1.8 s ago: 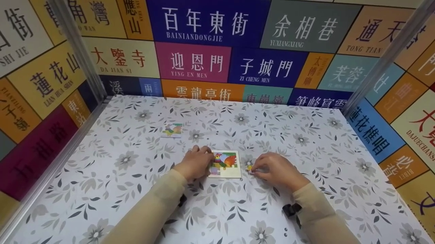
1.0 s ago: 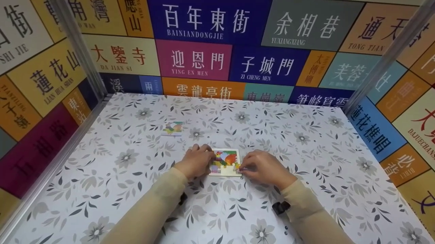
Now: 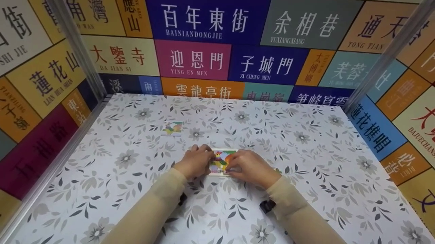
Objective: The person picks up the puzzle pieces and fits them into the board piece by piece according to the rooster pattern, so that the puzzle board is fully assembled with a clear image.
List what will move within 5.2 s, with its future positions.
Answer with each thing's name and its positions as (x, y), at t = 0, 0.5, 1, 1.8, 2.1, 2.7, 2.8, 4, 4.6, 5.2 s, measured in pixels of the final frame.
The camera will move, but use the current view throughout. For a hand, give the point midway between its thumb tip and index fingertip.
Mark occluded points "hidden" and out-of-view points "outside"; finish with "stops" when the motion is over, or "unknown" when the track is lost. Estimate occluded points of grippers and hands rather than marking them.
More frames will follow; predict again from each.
right hand: (232, 170) (231, 169) (230, 168) (249, 167) (255, 166) (264, 165) (266, 165) (278, 169) stops

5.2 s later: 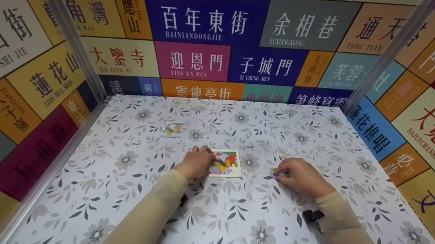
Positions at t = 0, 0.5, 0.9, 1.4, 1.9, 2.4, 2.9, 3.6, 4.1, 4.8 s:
green and purple puzzle piece: (274, 174) (271, 174) (271, 173) (266, 172) (260, 171) (255, 170) (251, 171) (247, 169) (241, 170) (234, 170)
right hand: (279, 173) (275, 172) (274, 172) (271, 170) (264, 170) (261, 169) (256, 170) (251, 169) (247, 169) (240, 170)

